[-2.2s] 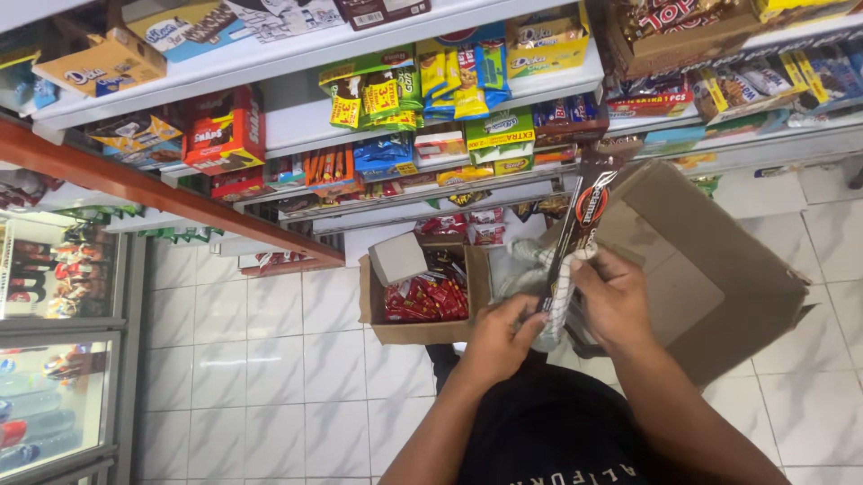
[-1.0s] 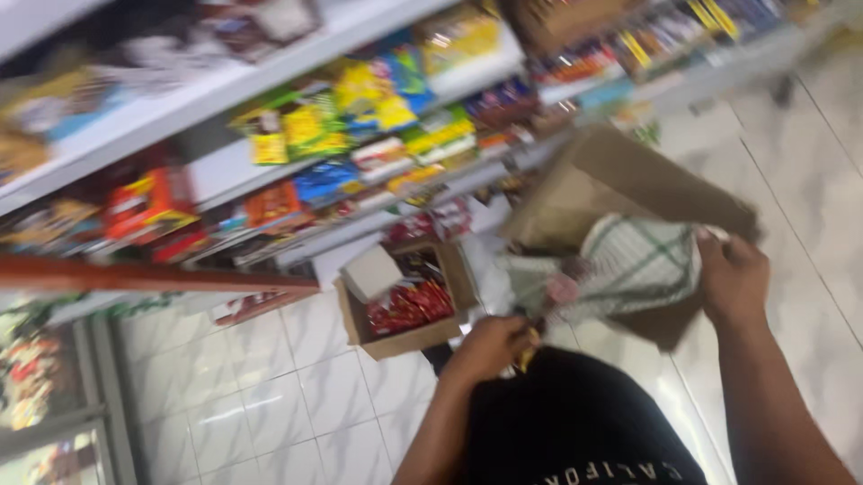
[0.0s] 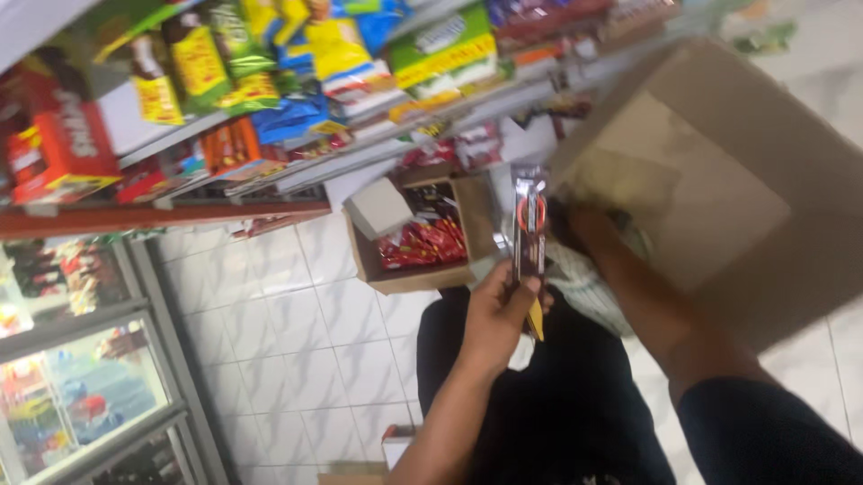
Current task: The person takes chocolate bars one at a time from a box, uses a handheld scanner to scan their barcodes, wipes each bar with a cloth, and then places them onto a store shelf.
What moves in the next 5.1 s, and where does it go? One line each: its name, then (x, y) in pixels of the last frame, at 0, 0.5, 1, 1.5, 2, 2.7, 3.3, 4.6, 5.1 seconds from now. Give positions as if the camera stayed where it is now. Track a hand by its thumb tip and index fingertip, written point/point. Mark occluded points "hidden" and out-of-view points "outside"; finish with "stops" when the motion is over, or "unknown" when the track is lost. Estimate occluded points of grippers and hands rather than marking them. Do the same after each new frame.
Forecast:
brown and gold chocolate bar: (530, 245) (463, 266) (418, 233) (336, 242) (287, 289) (270, 186) outside outside outside
black handheld barcode scanner: (566, 226) (588, 207) (591, 253) (213, 442) (88, 482) outside outside (149, 239) (149, 233)
left hand: (533, 282)/(536, 273) (474, 298)/(468, 278) (386, 284)/(412, 263) (237, 307)/(276, 275) (187, 382)/(200, 347) (151, 288)/(138, 235) outside outside outside
right hand: (568, 230)/(574, 215) (584, 209)/(594, 178) (645, 237)/(640, 235) (420, 334)/(418, 307) (326, 362)/(321, 319) (275, 355)/(290, 318) (118, 268)/(127, 215) (366, 201)/(374, 187) (357, 195)/(363, 183)

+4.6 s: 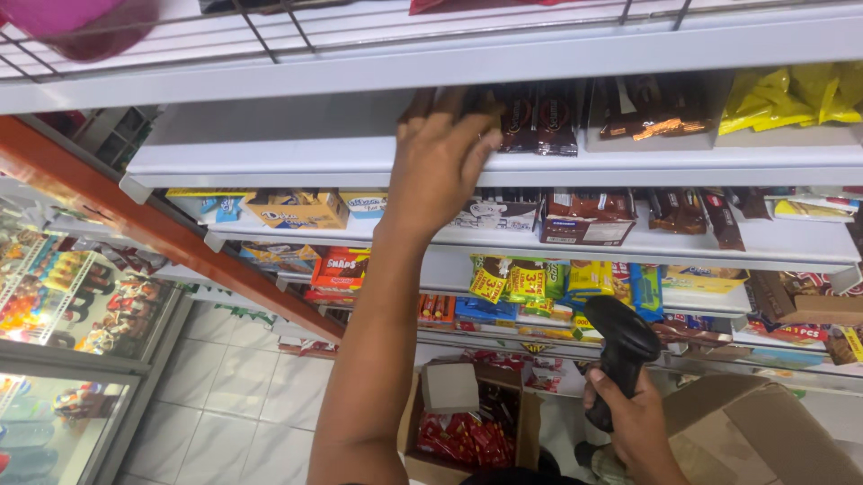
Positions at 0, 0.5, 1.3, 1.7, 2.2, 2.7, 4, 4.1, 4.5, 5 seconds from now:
brown and gold chocolate bar: (483, 113) (502, 105) (527, 103) (527, 103) (527, 103) hidden hidden hidden hidden hidden
black handheld barcode scanner: (619, 348) (610, 340) (602, 334) (578, 357) (642, 482) outside outside hidden hidden hidden
left hand: (496, 141)/(489, 120) (539, 158)/(533, 118) (524, 168)/(513, 124) (527, 166)/(520, 117) (496, 228)/(482, 206) outside outside outside outside outside
right hand: (594, 374)/(598, 366) (588, 367)/(590, 360) (579, 361)/(584, 357) (561, 385)/(565, 375) outside outside outside outside (509, 472)/(512, 474) (480, 434)/(486, 421)

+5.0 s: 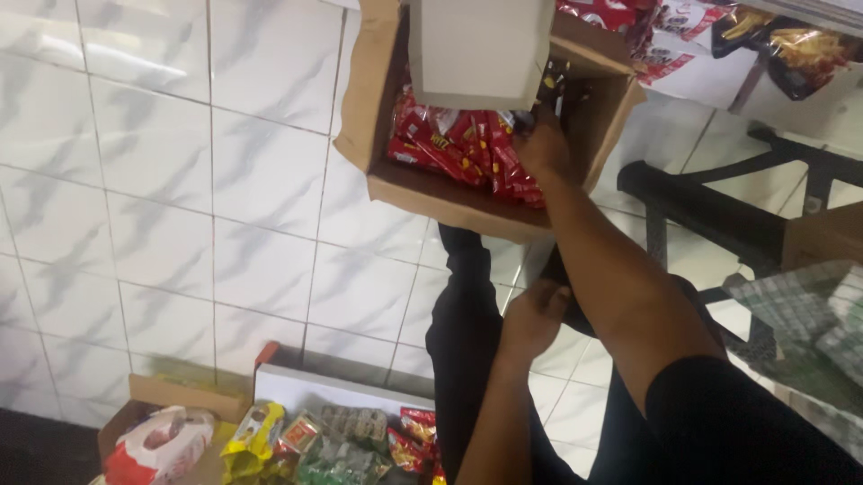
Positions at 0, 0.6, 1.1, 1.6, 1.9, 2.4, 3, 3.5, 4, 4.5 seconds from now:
brown and gold chocolate bar: (542, 101) (563, 183) outside outside outside hidden hidden hidden outside outside
white and green checked cloth: (809, 330) (809, 330) (809, 330) (859, 323) outside outside (589, 484) outside (498, 414) (851, 427)
left hand: (564, 288)/(561, 289) (553, 270)/(563, 275) (849, 473)/(849, 461) outside outside unknown
right hand: (516, 136)/(532, 113) (578, 227)/(571, 227) outside outside outside outside unknown

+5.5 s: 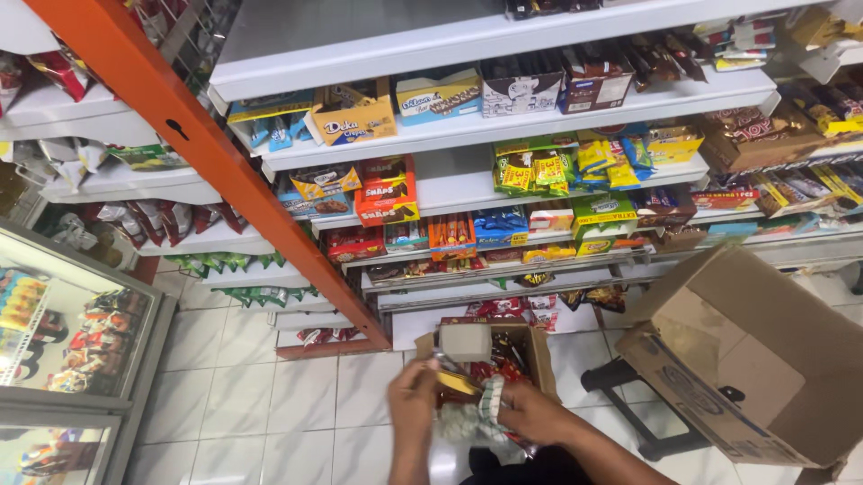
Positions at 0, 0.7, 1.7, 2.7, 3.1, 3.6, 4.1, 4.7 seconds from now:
brown and gold chocolate bar: (458, 379) (426, 349) (582, 303) outside outside outside outside outside
white and green checked cloth: (479, 415) (483, 409) (588, 320) (656, 311) (664, 302) (637, 298) (642, 298) (636, 317)
left hand: (437, 364)/(443, 370) (443, 361)/(453, 358) (601, 323)/(599, 329) outside outside outside outside (532, 8)/(512, 3)
right hand: (493, 414)/(478, 407) (478, 395)/(468, 391) (588, 279)/(578, 284) (669, 270)/(656, 264) (672, 252)/(659, 246) (645, 260)/(633, 255) (647, 263)/(633, 258) (640, 284)/(626, 281)

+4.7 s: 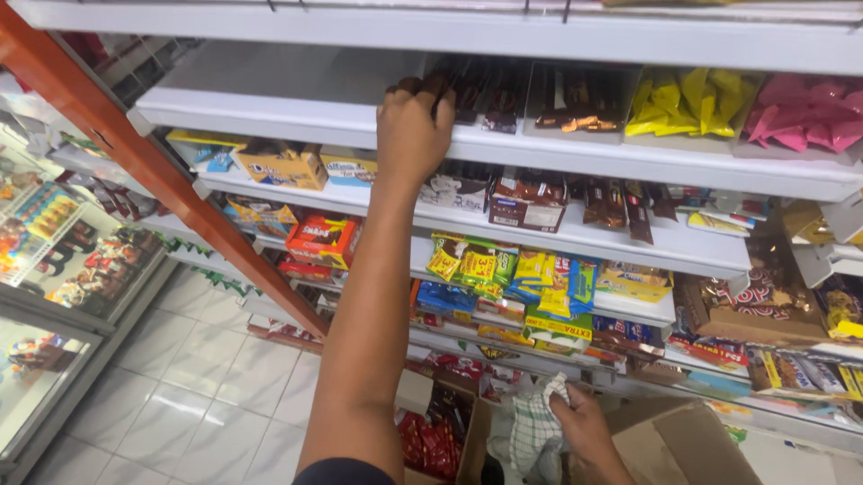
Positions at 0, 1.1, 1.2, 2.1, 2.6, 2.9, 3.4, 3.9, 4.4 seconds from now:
white and green checked cloth: (535, 428) (536, 440) (533, 432) outside outside outside outside outside outside
left hand: (450, 100)/(439, 88) (447, 127)/(425, 96) (441, 210)/(428, 189) (318, 434)/(324, 449) (361, 476)/outside outside outside outside outside
right hand: (551, 398)/(541, 387) (558, 405)/(546, 391) (560, 399)/(547, 388) (345, 452)/(330, 469) (398, 454)/(382, 462) (406, 484)/outside outside outside (432, 450)/(436, 449)

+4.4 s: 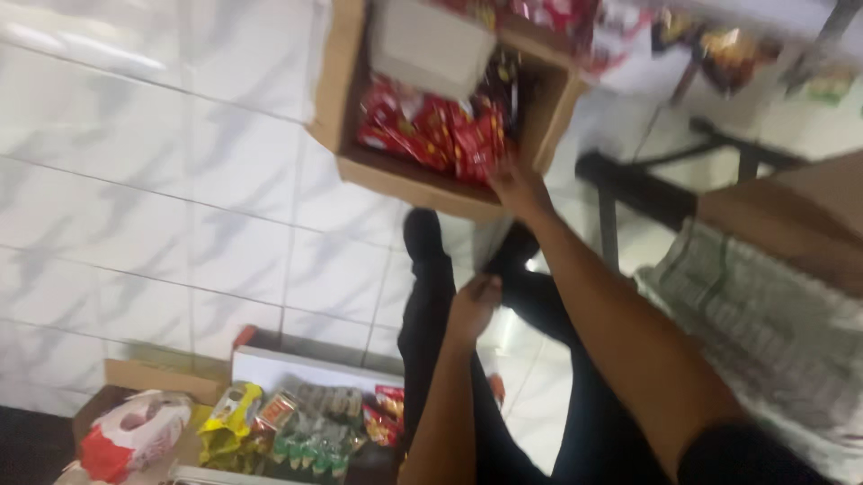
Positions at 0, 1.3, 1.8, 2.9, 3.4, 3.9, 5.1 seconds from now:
brown and gold chocolate bar: hidden (627, 337) outside outside outside (395, 475) (228, 361)
white and green checked cloth: (762, 323) (762, 323) (745, 352) outside (584, 436) (464, 437) (401, 328)
left hand: (489, 276)/(493, 280) (612, 366)/(618, 352) outside/(830, 464) outside outside outside outside
right hand: (490, 169)/(493, 163) (777, 364)/(777, 343) (806, 394)/(787, 371) outside outside/(642, 459) (504, 410)/(469, 368) (383, 328)/(430, 240)

